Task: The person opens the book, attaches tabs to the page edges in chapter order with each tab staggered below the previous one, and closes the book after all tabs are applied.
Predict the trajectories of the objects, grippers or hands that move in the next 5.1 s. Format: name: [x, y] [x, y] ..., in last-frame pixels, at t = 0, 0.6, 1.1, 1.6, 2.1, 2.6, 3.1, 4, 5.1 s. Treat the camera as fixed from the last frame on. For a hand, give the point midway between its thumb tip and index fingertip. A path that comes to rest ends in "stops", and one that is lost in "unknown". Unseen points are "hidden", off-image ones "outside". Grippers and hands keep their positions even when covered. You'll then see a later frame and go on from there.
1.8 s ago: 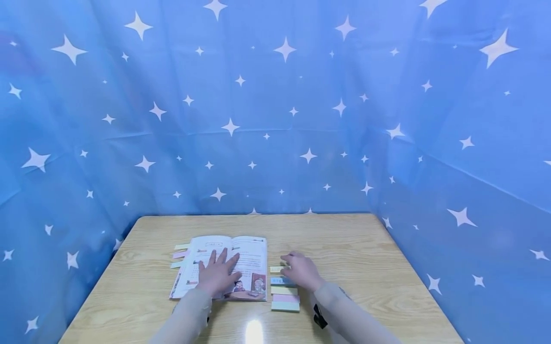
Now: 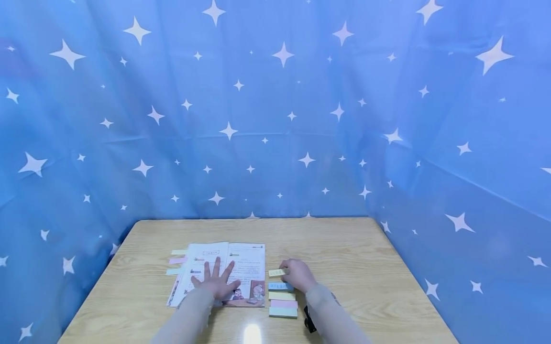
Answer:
yellow sticky tab pad: [279, 272] [279, 272] [278, 272] [282, 266] [279, 259] [279, 255] [277, 256] [272, 257] [269, 259]
left hand: [243, 272] [242, 272] [243, 272] [241, 270] [249, 262] [277, 255] [279, 260] [270, 260] [271, 262]
right hand: [287, 275] [286, 274] [286, 275] [290, 269] [287, 261] stops

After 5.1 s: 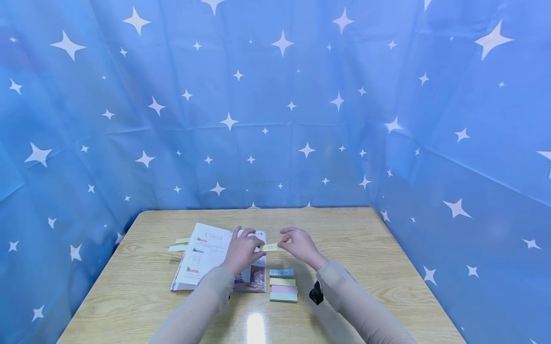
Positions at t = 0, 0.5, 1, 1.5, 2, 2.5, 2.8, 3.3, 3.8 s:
yellow sticky tab pad: [269, 247] [269, 249] [269, 251] [262, 251] [283, 270] [288, 304] [286, 307] stops
single yellow sticky tab with writing: hidden [271, 247] [271, 248] [272, 237] [282, 230] [285, 234] [286, 235] [277, 247] [272, 258]
left hand: [271, 250] [270, 251] [270, 253] [262, 254] [282, 269] [291, 303] [286, 311] [287, 296] [268, 266]
right hand: [285, 246] [283, 246] [282, 247] [288, 236] [299, 229] [301, 233] [303, 235] [292, 246] [288, 258]

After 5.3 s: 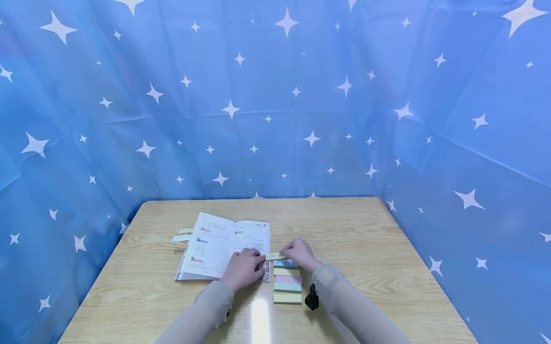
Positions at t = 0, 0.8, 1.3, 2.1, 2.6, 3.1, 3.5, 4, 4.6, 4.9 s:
right hand: [290, 256] [288, 252] [276, 274] [267, 269] [265, 266] [267, 272] [264, 266] [278, 279] [285, 285] [282, 285]

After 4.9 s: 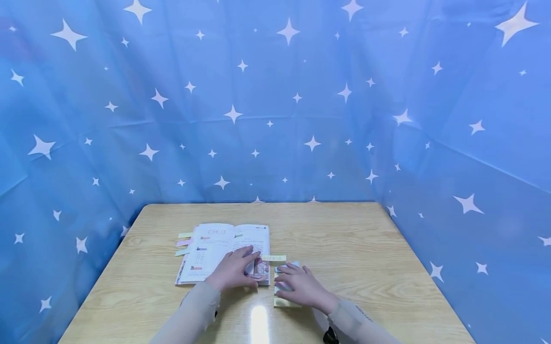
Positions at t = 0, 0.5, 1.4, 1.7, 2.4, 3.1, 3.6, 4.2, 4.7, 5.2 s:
single yellow sticky tab with writing: [275, 257] [275, 257] [275, 257] [275, 257] [268, 242] hidden hidden [184, 245] [182, 260] [182, 260]
left hand: [265, 269] [264, 267] [261, 271] [261, 270] [250, 255] [229, 242] [231, 230] [253, 245] [242, 254] [233, 251]
right hand: [282, 288] [280, 289] [281, 288] [280, 287] [271, 284] [253, 277] [238, 282] [242, 290] [237, 291] [236, 293]

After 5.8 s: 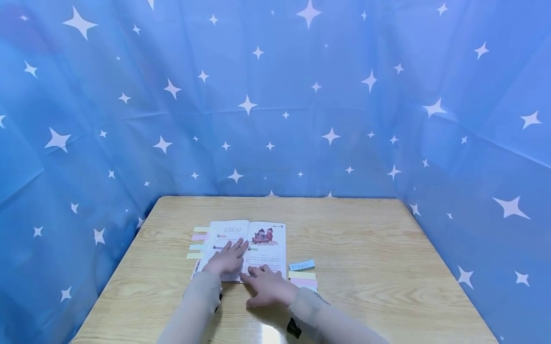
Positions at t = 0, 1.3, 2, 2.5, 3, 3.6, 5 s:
right hand: [248, 292] [247, 243] [247, 229] [249, 246] [245, 270] [245, 297] [297, 259]

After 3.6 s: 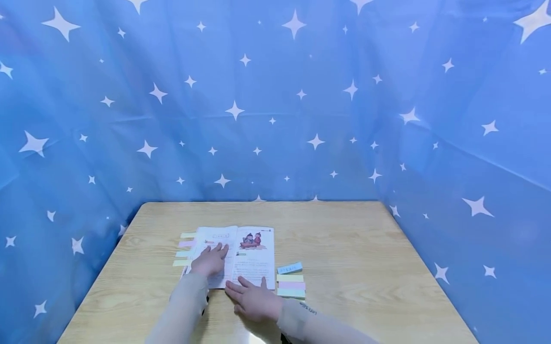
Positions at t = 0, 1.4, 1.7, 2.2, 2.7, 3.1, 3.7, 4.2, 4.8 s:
blue sticky tab pad: [290, 269] [290, 269] [290, 268] [290, 269] [292, 267] [293, 262] [288, 250] [286, 245] [284, 246]
left hand: [230, 254] [237, 257] [238, 257] [237, 257] [241, 257] [254, 253] [279, 248] [285, 249] [283, 251]
right hand: [234, 301] [285, 261] [302, 265] [303, 269] [306, 270] [308, 265] [304, 252] [301, 248] [299, 247]

